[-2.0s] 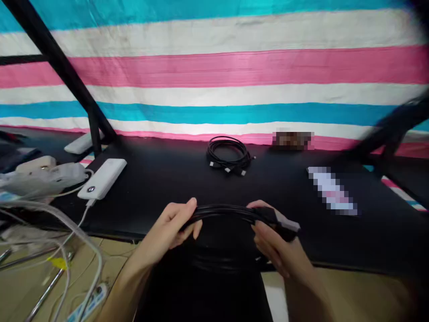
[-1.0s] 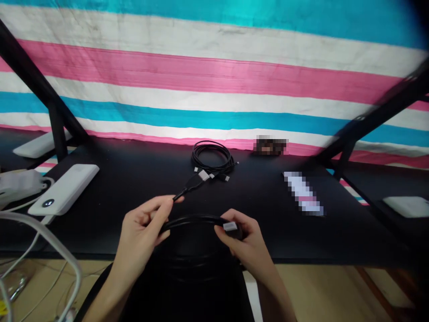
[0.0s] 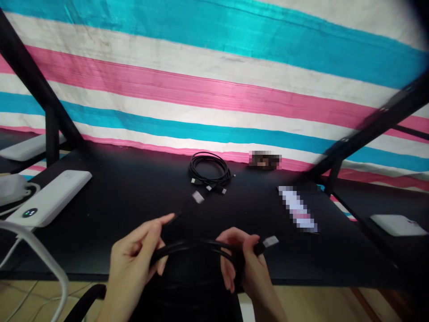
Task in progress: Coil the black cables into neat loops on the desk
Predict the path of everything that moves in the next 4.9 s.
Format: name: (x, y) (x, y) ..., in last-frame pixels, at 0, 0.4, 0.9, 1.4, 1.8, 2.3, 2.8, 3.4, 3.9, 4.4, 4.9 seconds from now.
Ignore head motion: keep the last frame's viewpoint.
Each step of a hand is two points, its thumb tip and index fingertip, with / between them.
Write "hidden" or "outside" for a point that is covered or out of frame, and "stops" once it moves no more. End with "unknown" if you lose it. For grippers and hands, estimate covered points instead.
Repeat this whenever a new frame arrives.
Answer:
black cable with silver plugs: (196, 264) (198, 275) (217, 303) (211, 303) (209, 296) (198, 282) (208, 246) (198, 245) (222, 261) (220, 256) (213, 242)
left hand: (163, 225)/(169, 217) (198, 269)/(203, 258) (211, 314)/(219, 294) (205, 286)/(192, 279) (196, 258)/(190, 257) (207, 263)/(204, 253) (141, 238)/(185, 226) (145, 217)/(153, 215) (203, 259)/(210, 271) (201, 258)/(202, 271) (149, 235)/(158, 262)
right hand: (249, 231)/(214, 244) (233, 224)/(211, 226) (199, 275)/(182, 266) (197, 298)/(196, 311) (192, 270)/(184, 253) (197, 284)/(191, 257) (254, 217)/(243, 222) (279, 229)/(238, 217) (257, 273)/(258, 228) (264, 243)/(264, 239) (263, 240)/(255, 257)

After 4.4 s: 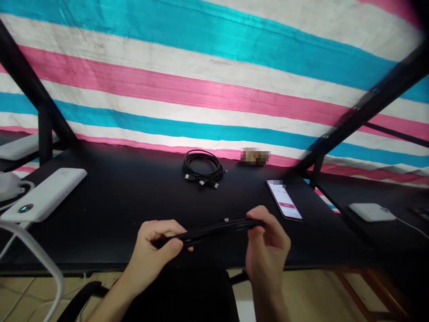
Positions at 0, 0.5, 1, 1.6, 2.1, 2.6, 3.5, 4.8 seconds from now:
black cable with silver plugs: (208, 233) (202, 223) (205, 217) (215, 208) (204, 201) (200, 168) (206, 163) (203, 162)
left hand: (191, 234)/(193, 247) (145, 214)/(153, 243) (172, 234)/(159, 243) (201, 232)/(197, 238) (198, 224)/(195, 222) (191, 166)/(189, 168) (184, 171)/(185, 169) (182, 167)/(179, 164)
right hand: (245, 220)/(245, 216) (245, 219)/(241, 236) (247, 211)/(252, 234) (247, 208)/(248, 231) (232, 203)/(233, 221) (215, 176)/(212, 180) (220, 167)/(221, 164) (217, 166)/(223, 161)

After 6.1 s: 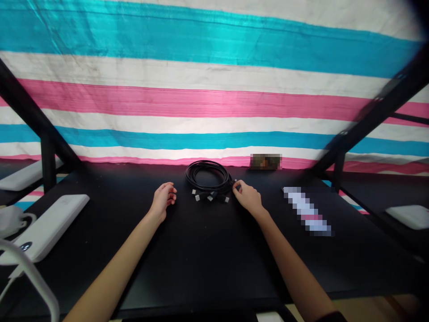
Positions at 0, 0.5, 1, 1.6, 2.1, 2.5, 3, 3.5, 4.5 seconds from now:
black cable with silver plugs: (208, 176) (208, 176) (208, 176) (208, 176) (208, 176) (208, 176) (208, 176) (208, 176) (183, 180)
bundle of coiled black cables: (210, 182) (210, 182) (210, 182) (210, 182) (210, 182) (210, 182) (210, 182) (210, 182) (189, 186)
left hand: (175, 187)/(173, 185) (175, 187)/(173, 185) (175, 187)/(174, 186) (176, 187)/(175, 186) (177, 188)/(175, 186) (177, 188)/(176, 187) (181, 190)/(179, 188) (187, 188)/(185, 186) (194, 200)/(188, 194)

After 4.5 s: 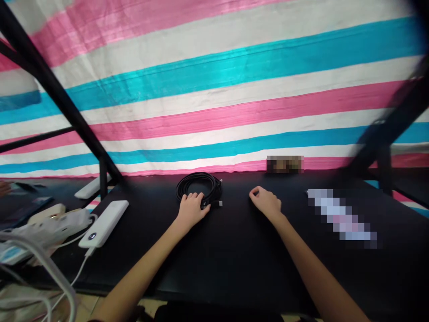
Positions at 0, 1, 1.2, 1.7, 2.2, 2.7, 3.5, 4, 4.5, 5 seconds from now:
black cable with silver plugs: (198, 187) (158, 187) (158, 186) (149, 170) (213, 197) (213, 207) (215, 209) (209, 196) (211, 197) (218, 206)
bundle of coiled black cables: (201, 191) (159, 191) stops
left hand: (208, 205)/(203, 199) (169, 194)/(170, 191) (166, 190)/(166, 190) (156, 184)/(158, 183) (228, 223)/(228, 221) (197, 197)/(195, 192) (182, 187)/(187, 194) (150, 183)/(158, 189) (158, 182)/(162, 196) (200, 201)/(198, 200)
right hand: (252, 193)/(252, 196) (251, 194)/(252, 197) (251, 195)/(252, 197) (247, 192)/(246, 194) (251, 178)/(237, 188) (234, 189)/(230, 189) (235, 185)/(232, 187) (243, 185)/(237, 183) (250, 179)/(248, 177) (245, 179)/(243, 184)

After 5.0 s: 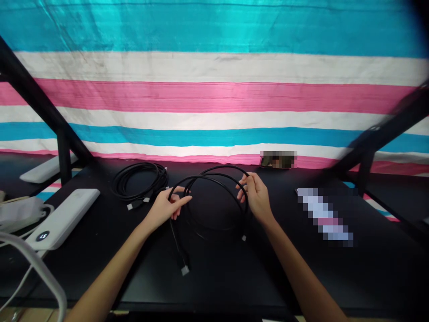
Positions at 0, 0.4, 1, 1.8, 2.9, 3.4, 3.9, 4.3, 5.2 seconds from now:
black cable with silver plugs: (211, 201) (210, 199) (201, 186) (214, 192) (219, 201) (218, 201) (225, 181) (217, 196) (201, 189)
left hand: (191, 197)/(189, 194) (183, 188)/(184, 197) (164, 177)/(166, 185) (183, 187)/(188, 192) unknown
right hand: (246, 175)/(242, 180) (252, 173)/(244, 178) (291, 164)/(279, 171) (245, 177)/(226, 173) (231, 186)/(226, 182) (230, 187)/(226, 182) (231, 184)/(226, 183) (242, 176)/(223, 189) (250, 174)/(239, 176)

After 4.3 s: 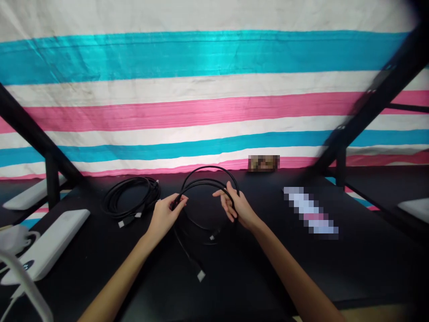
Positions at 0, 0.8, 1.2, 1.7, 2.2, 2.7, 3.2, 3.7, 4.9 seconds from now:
black cable with silver plugs: (206, 204) (191, 198) (193, 198) (195, 198) (189, 194) (196, 200) (196, 201) (197, 188) (198, 199)
left hand: (187, 199)/(188, 200) (149, 188)/(160, 188) (154, 189)/(166, 191) (161, 190)/(171, 194) (151, 190)/(166, 192) (157, 191)/(172, 198) (159, 191)/(170, 194) (131, 187)/(142, 193) (130, 189)/(146, 197)
right hand: (227, 182)/(212, 196) (234, 179)/(226, 182) (228, 183)/(225, 180) (228, 184)/(221, 181) (248, 178)/(237, 172) (240, 175)/(227, 168) (223, 184)/(215, 183) (248, 171)/(242, 171) (237, 178)/(218, 178)

